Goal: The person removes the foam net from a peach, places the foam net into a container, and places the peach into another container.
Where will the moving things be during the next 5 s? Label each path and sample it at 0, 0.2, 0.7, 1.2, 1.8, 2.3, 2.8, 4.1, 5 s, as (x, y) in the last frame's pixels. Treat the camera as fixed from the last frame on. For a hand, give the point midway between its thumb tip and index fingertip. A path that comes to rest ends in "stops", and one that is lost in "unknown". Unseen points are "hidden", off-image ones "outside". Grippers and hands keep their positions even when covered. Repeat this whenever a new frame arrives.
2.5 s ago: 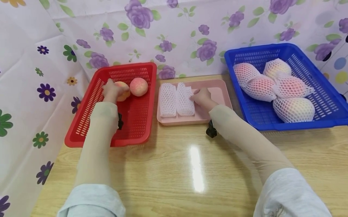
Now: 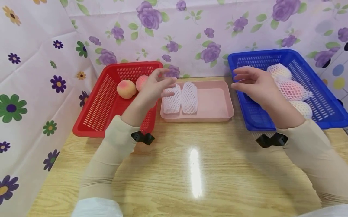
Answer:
pink-red peach: (302, 110) (302, 110) (302, 110) (302, 110) (302, 110) (302, 110) (294, 111) (292, 109) (296, 103)
white foam net: (302, 110) (302, 110) (302, 110) (302, 110) (302, 110) (302, 110) (292, 110) (290, 109) (292, 103)
left hand: (171, 75) (180, 79) (201, 89) (217, 101) (235, 110) (244, 116) (245, 116) (244, 114) (243, 114)
right hand: (228, 79) (240, 78) (261, 86) (279, 90) (291, 95) (298, 103) (292, 108) (288, 109) (295, 99)

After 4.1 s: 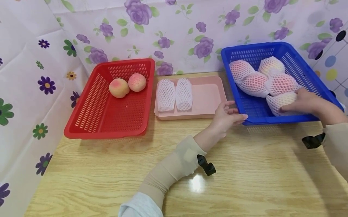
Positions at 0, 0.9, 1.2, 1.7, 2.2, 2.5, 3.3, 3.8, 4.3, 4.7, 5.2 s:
pink-red peach: (285, 103) (288, 97) (289, 96) (283, 95) (268, 96) (251, 100) (222, 106) (210, 104) (204, 101) (203, 100) (197, 97)
white foam net: (282, 103) (284, 97) (284, 96) (276, 95) (260, 96) (243, 101) (215, 107) (204, 106) (199, 102) (199, 101) (197, 98)
left hand: (238, 109) (237, 109) (237, 109) (235, 109) (228, 102) (226, 101) (216, 107) (207, 104) (201, 101) (198, 101) (182, 94)
right hand: (282, 102) (288, 93) (285, 92) (280, 90) (269, 92) (256, 96) (233, 103) (223, 98) (216, 101) (214, 101) (211, 99)

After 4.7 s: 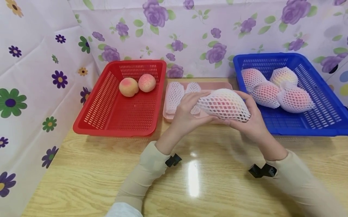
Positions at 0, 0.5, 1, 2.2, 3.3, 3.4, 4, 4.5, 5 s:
pink-red peach: (227, 105) (222, 103) (221, 107) (209, 109) (202, 103) (202, 104) (193, 109) (176, 99) (144, 70)
white foam net: (224, 105) (222, 104) (222, 108) (221, 110) (215, 102) (215, 103) (216, 97) (216, 86) (215, 83)
left hand: (210, 106) (195, 98) (199, 108) (204, 110) (196, 105) (196, 106) (191, 107) (174, 96) (144, 68)
right hand: (226, 107) (224, 105) (224, 110) (222, 109) (214, 109) (215, 109) (222, 102) (222, 91) (222, 84)

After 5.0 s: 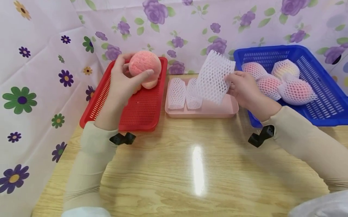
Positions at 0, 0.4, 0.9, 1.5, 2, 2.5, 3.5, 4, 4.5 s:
pink-red peach: (145, 66) (132, 66) (128, 79) (129, 85) (130, 88) (130, 97) stops
white foam net: (214, 77) (211, 80) (212, 87) (206, 90) (206, 91) (204, 91) (208, 90) stops
left hand: (145, 64) (131, 63) (129, 77) (130, 83) (130, 88) (134, 93) unknown
right hand: (221, 78) (219, 76) (219, 82) (214, 86) (207, 90) (204, 95) (208, 87) (209, 81) (214, 76)

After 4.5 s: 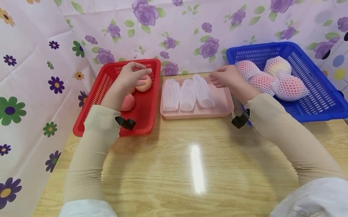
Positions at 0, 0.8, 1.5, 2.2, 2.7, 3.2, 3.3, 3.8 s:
left hand: (147, 70) (177, 74) (202, 83) (223, 94) (237, 105) (242, 109) stops
right hand: (208, 76) (229, 68) (253, 68) (270, 69) (281, 72) (291, 74) (291, 76) (284, 84)

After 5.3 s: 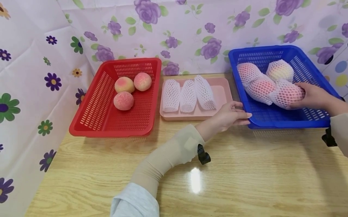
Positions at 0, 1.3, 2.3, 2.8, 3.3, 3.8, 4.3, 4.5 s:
peach in white foam net: (287, 95) (293, 93) (294, 89) (279, 92) (267, 96) (245, 103) (221, 101) (213, 99)
left hand: (244, 111) (245, 111) (243, 113) (237, 106) (230, 98) (224, 100) (206, 99) (200, 97)
right hand: (284, 97) (291, 92) (289, 87) (276, 89) (264, 93) (245, 99) (224, 99) (218, 98)

